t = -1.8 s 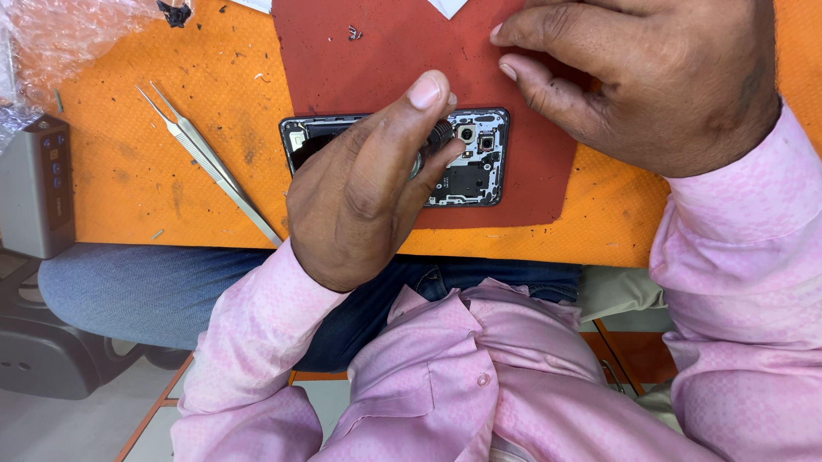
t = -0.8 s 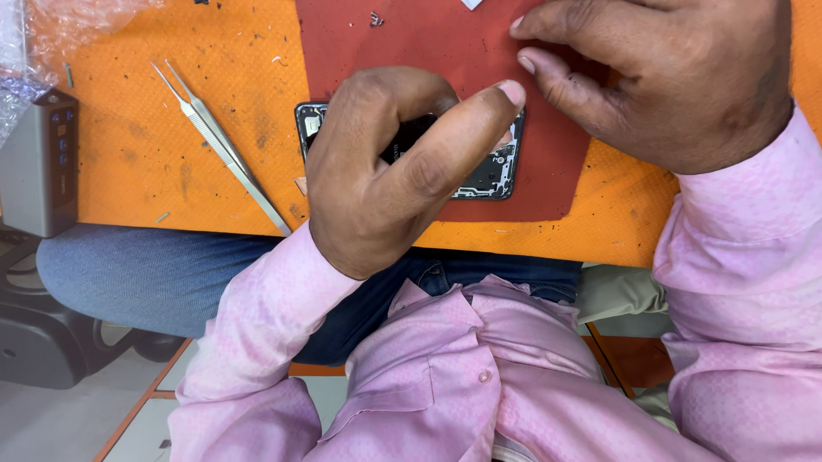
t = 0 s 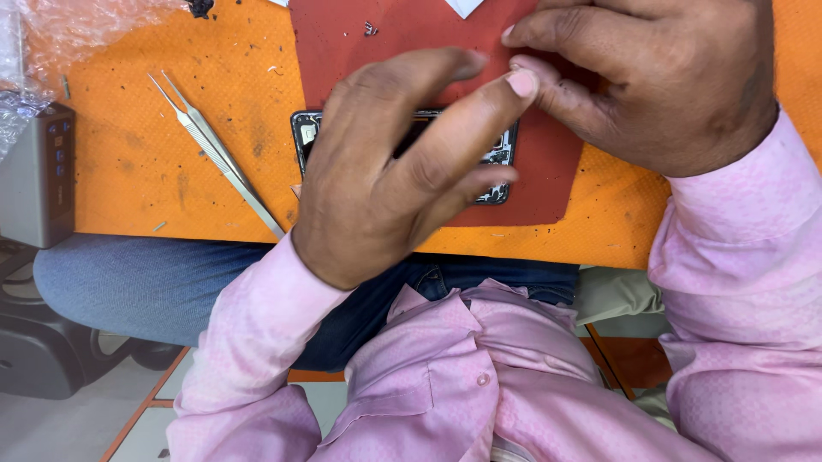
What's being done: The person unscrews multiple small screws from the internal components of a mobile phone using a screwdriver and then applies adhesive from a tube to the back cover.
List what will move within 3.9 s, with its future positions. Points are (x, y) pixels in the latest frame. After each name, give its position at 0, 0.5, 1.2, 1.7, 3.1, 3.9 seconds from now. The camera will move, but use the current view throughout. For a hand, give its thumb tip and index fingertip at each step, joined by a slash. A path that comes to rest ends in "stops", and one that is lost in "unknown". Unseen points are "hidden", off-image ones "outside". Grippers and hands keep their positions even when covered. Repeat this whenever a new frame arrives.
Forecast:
black precision screwdriver: hidden hidden hidden (299, 70) (355, 85) (399, 108)
tiny screw: hidden hidden hidden hidden (464, 90) (493, 105)
left hand: (469, 138)/(509, 99) (470, 151)/(516, 120) (455, 164)/(516, 130) (376, 97)/(267, 34) (416, 105)/(256, 3) (461, 125)/(338, 41)
right hand: (546, 62)/(541, 48) (548, 62)/(543, 48) (555, 63)/(551, 50) (540, 56)/(547, 52) (511, 94)/(520, 52) (500, 113)/(513, 92)

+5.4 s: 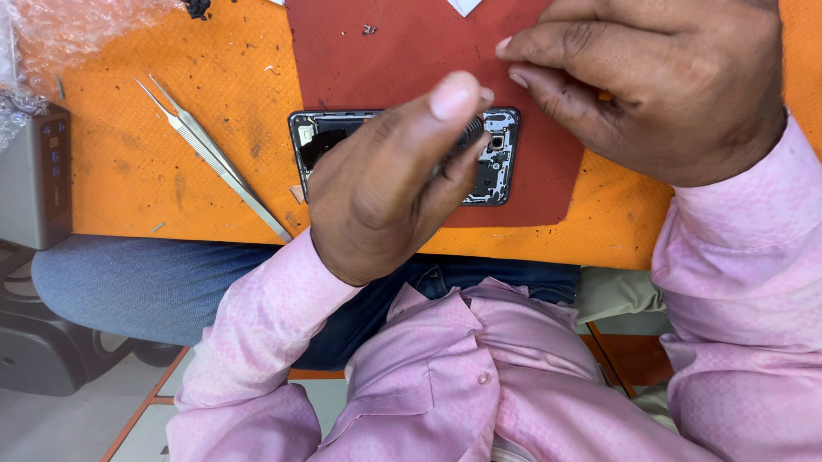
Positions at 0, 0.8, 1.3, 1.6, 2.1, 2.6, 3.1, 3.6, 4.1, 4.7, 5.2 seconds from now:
black precision screwdriver: (462, 139) (497, 157) hidden hidden hidden hidden hidden (509, 151) (428, 101) (272, 26) (293, 21)
left hand: (472, 142)/(448, 88) (485, 181)/(548, 160) (492, 169)/(553, 139) (492, 166)/(552, 131) (509, 188)/(564, 140) (494, 187)/(574, 145) (500, 189)/(577, 152) (489, 184)/(569, 163) (426, 122)/outside (309, 43)/outside (323, 54)/outside

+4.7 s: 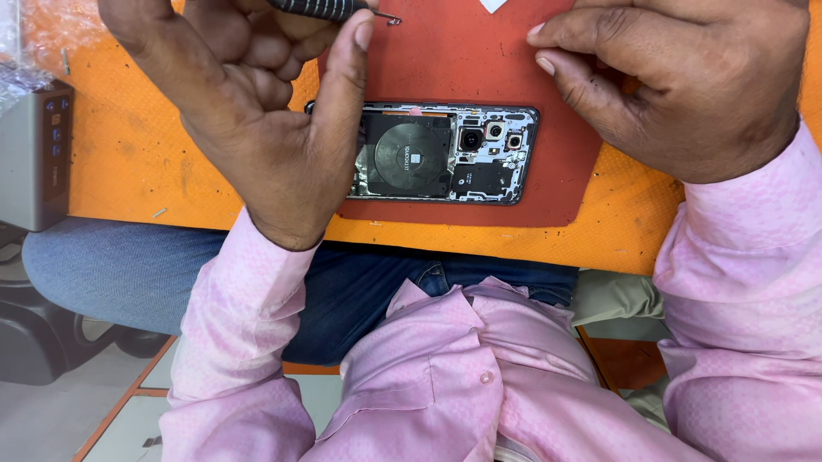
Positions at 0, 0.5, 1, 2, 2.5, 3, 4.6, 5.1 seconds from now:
black precision screwdriver: (312, 5) (331, 3) (320, 2) (316, 3) (315, 4) (322, 4) (328, 26) (325, 24)
left hand: (350, 24)/outside (354, 39)/outside (362, 39)/outside (369, 30)/outside (368, 29)/outside (367, 37)/outside (361, 48)/outside (349, 49)/outside

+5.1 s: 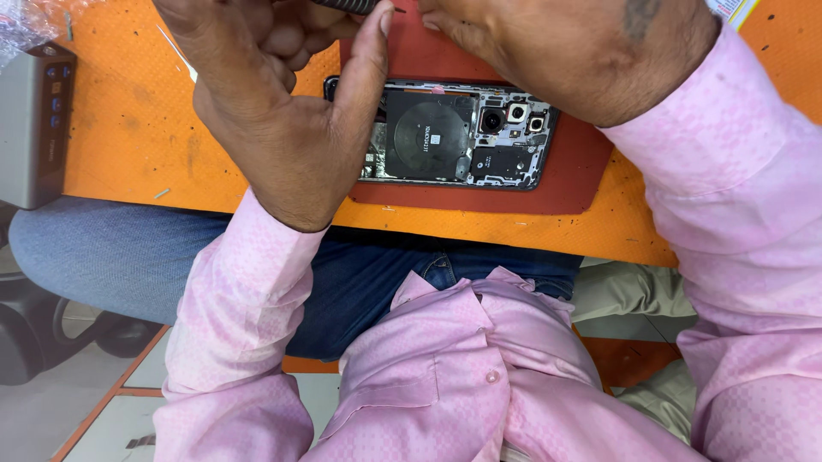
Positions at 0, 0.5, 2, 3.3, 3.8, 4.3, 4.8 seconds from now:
black precision screwdriver: (344, 4) (321, 24) (419, 114) (488, 173) (484, 218) (485, 224) (492, 232)
left hand: (364, 33)/outside (389, 64)/(247, 3) (481, 124)/(404, 46) (487, 196)/(487, 160) (504, 205)/(527, 218) (513, 221)/(541, 233) (501, 264)/(556, 263)

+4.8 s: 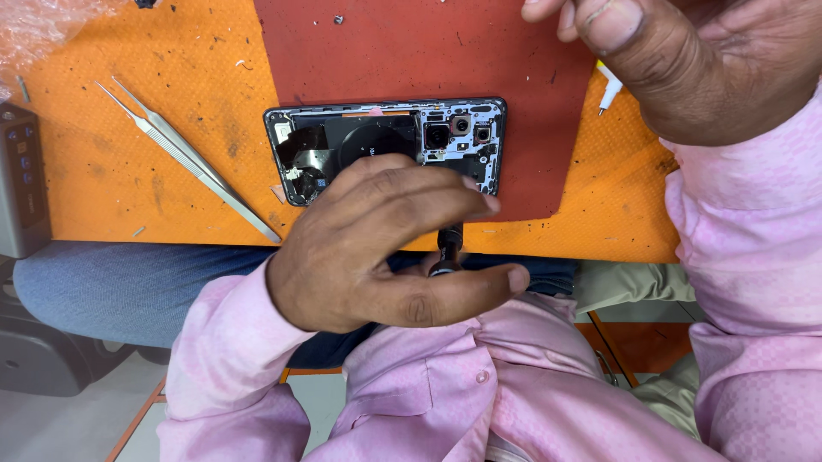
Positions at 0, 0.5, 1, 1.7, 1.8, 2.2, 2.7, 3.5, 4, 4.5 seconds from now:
black precision screwdriver: (450, 246) (467, 279) (458, 265) (466, 264) (461, 258) (471, 269) (487, 282) (148, 180) (52, 128) (129, 116)
left hand: (467, 276)/(515, 281) (442, 279)/(522, 315) (459, 262)/(530, 301) (443, 263)/(532, 306) (465, 247)/(544, 297) (477, 283)/(552, 312) (489, 279)/(557, 321) (258, 143)/(74, 82) (141, 59)/outside (240, 113)/(13, 47)
right hand: (613, 52)/(595, 53) (646, 15)/(618, 38) (636, 14)/(612, 37) (629, 19)/(611, 28) (630, 19)/(610, 28) (621, 25)/(606, 24) (596, 31)/(588, 18) unknown

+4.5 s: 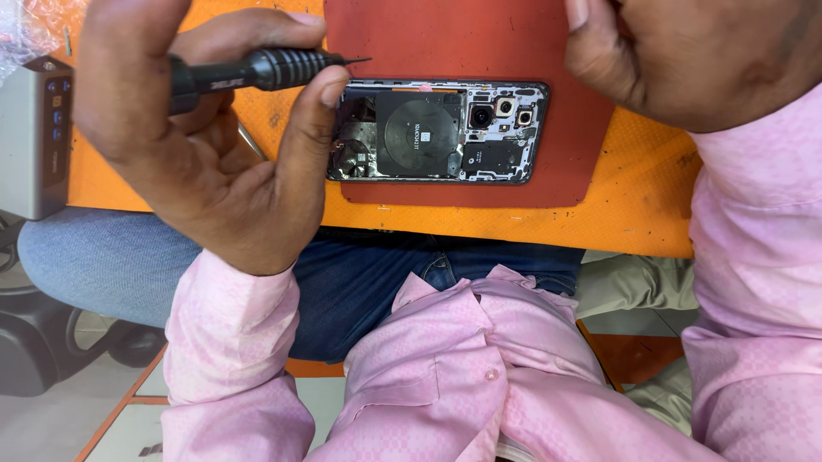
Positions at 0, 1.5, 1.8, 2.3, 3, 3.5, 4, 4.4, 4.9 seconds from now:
black precision screwdriver: (247, 72) (444, 118) (459, 125) (453, 124) (457, 124) (490, 172) (495, 155) hidden hidden
left hand: (323, 86)/outside (486, 137)/(434, 63) (483, 144)/(441, 77) (484, 145)/(450, 59) (489, 138)/(452, 72) (509, 167)/(520, 95) (510, 155)/(524, 88) (517, 178)/(569, 126) (530, 181)/(591, 147)

